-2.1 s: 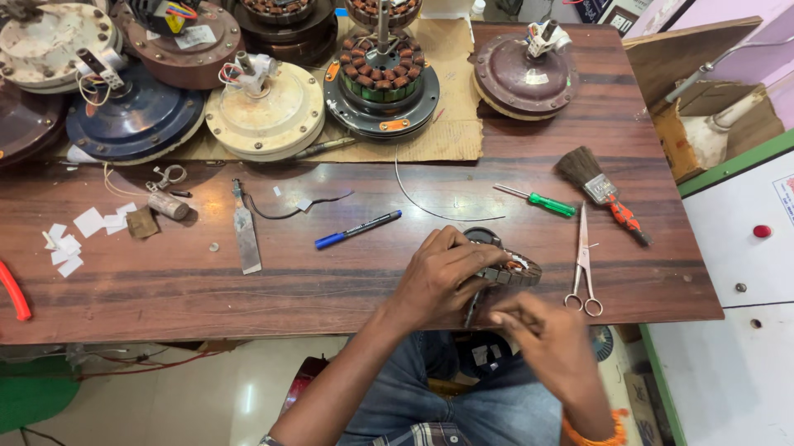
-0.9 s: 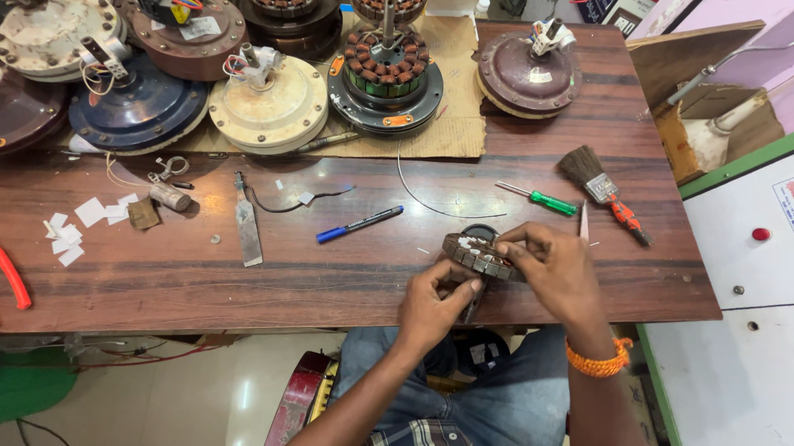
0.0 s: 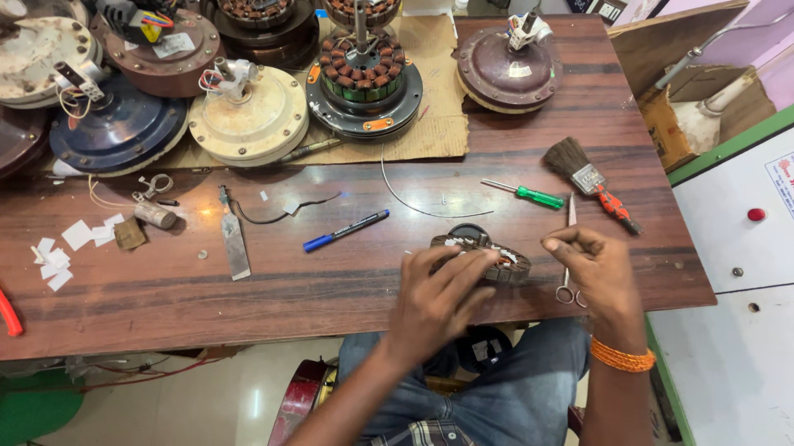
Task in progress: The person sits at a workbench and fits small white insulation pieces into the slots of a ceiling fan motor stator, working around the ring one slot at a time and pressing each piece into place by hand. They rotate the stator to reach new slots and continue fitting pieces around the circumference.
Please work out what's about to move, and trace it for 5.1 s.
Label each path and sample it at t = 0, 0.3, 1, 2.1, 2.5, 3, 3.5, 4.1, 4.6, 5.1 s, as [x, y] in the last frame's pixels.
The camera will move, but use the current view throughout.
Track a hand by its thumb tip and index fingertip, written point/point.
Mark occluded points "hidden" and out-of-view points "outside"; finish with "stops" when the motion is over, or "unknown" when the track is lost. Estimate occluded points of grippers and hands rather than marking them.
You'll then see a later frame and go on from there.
left hand: [483, 293]/[485, 261] [480, 284]/[494, 257] [476, 325]/[494, 295] [474, 282]/[473, 285] [483, 303]/[482, 278] [472, 287]/[484, 264] [463, 321]/[483, 303] [468, 297]/[463, 295] [466, 282]/[463, 287] [468, 284]/[485, 256]
right hand: [552, 246]/[551, 248] [565, 285]/[559, 278] [469, 319]/[483, 324] [502, 238]/[505, 237] [540, 247]/[542, 251] [501, 326]/[504, 323] [466, 318]/[470, 318] [489, 263]/[497, 258] [515, 233]/[517, 234] [549, 279]/[542, 273]

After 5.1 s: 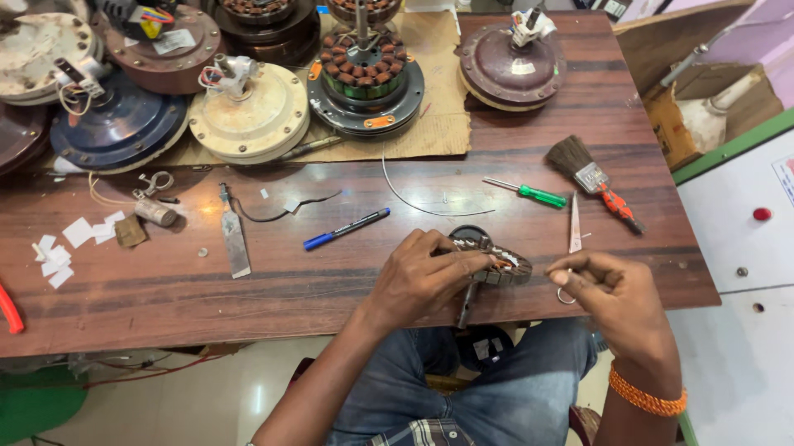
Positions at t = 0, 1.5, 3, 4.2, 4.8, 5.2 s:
ceiling fan stator with shaft and white insulation pieces: [491, 261] [466, 256] [488, 262] stops
left hand: [473, 281]/[491, 253] [469, 291]/[465, 283] [476, 285]/[489, 254] [472, 308]/[470, 299] [473, 278]/[472, 284] [478, 291]/[487, 264]
right hand: [556, 277]/[549, 270] [482, 267]/[486, 257] [520, 311]/[519, 312] [499, 305]/[501, 297] [516, 237]/[520, 238] [553, 263]/[549, 264]

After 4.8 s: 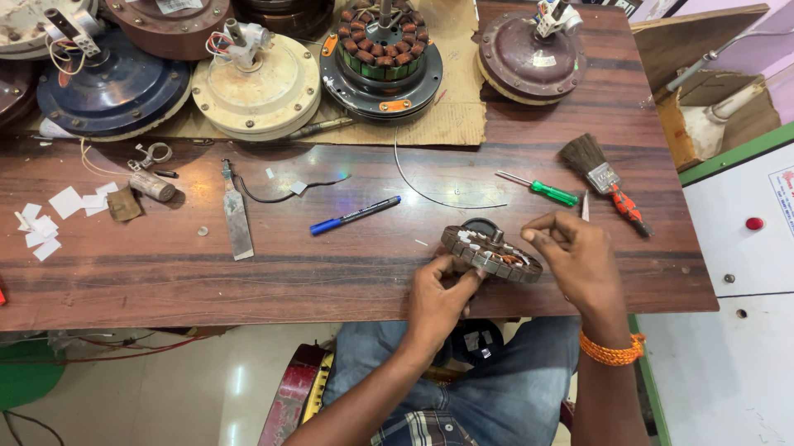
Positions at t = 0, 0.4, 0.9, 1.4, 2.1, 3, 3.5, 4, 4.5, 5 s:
left hand: [481, 272]/[479, 278] [490, 285]/[503, 258] [487, 281]/[500, 248] [471, 311]/[488, 302] [475, 278]/[471, 279] [487, 281]/[504, 251] [479, 304]/[510, 279] [481, 295]/[480, 288] [481, 274]/[479, 275] [482, 281]/[513, 252]
right hand: [527, 232]/[530, 234] [562, 261]/[558, 262] [496, 320]/[500, 316] [485, 319]/[487, 316] [505, 238]/[508, 236] [519, 318]/[522, 314] [477, 306]/[478, 298] [502, 287]/[509, 282] [522, 234]/[524, 236] [558, 272]/[555, 271]

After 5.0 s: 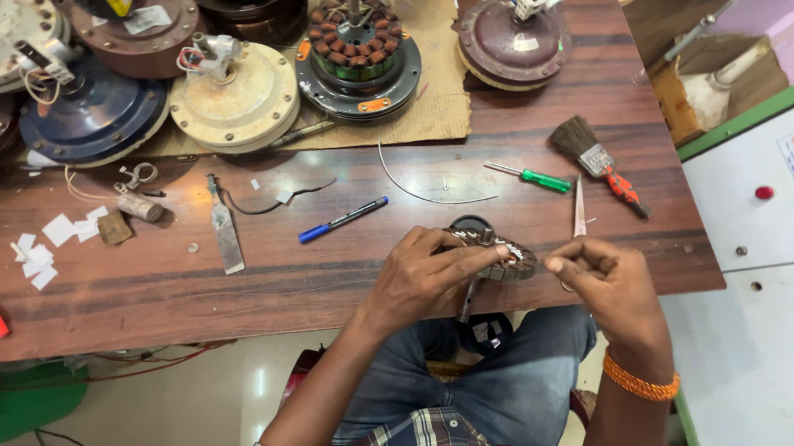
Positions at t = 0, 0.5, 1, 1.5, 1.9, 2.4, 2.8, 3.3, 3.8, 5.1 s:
left hand: [472, 279]/[498, 249] [473, 288]/[496, 253] [468, 282]/[496, 250] [463, 274]/[488, 245] [469, 275]/[483, 243] [461, 273]/[473, 244] [450, 271]/[468, 251] [445, 265]/[466, 248] [451, 258]/[472, 240] [449, 256]/[465, 239]
right hand: [551, 264]/[548, 263] [522, 300]/[526, 297] [509, 299]/[511, 296] [473, 294]/[468, 285] [466, 288]/[465, 280] [453, 298]/[452, 289] [438, 295]/[439, 284] [426, 283]/[428, 271] [437, 282]/[441, 270] [435, 280]/[440, 272]

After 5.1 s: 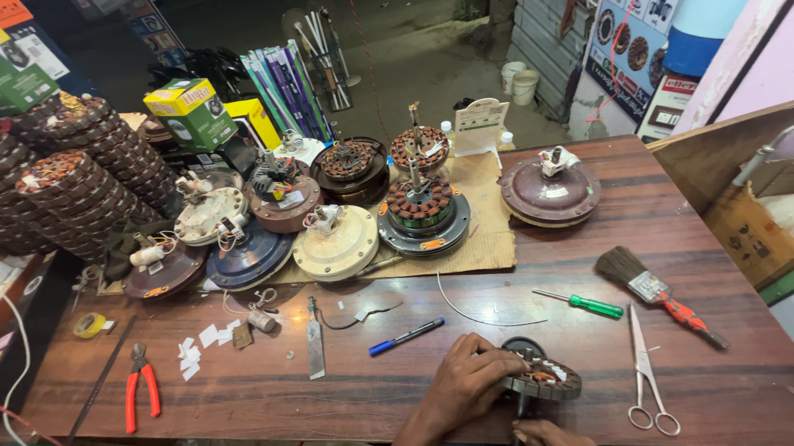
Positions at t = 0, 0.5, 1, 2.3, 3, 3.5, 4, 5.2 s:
left hand: [509, 383]/[521, 365] [500, 379]/[514, 363] [502, 381]/[516, 363] [531, 423]/[527, 410] [532, 393]/[534, 392] [526, 399]/[537, 368] [527, 399]/[537, 369] [333, 398]/[308, 369]
right hand: [505, 415]/[510, 407] [505, 428]/[509, 420] [517, 443]/[521, 435] [567, 440]/[571, 431] [577, 345]/[580, 345] [627, 392]/[620, 386] outside/[547, 440] [590, 407]/[590, 403]

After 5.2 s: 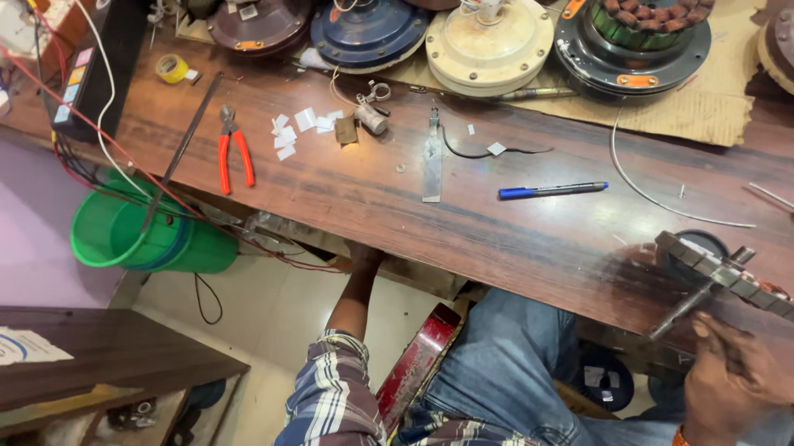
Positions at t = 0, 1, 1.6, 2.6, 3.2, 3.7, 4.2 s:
ceiling fan stator with shaft and white insulation pieces: [728, 275] [728, 275] [702, 261] [740, 282] [722, 273] [707, 267] [696, 265]
left hand: [404, 226]/[384, 190] [613, 348]/[675, 343] [674, 288]/[668, 286] [689, 288]/[745, 258] [661, 324]/[722, 314] [669, 311]/[666, 296] [666, 280]/[656, 279]
right hand: [703, 325]/[705, 321] [678, 331]/[680, 317] [734, 259]/[740, 253] [776, 309]/[769, 307] [671, 314]/[679, 304] [723, 322]/[738, 317] [738, 245]/[744, 247]

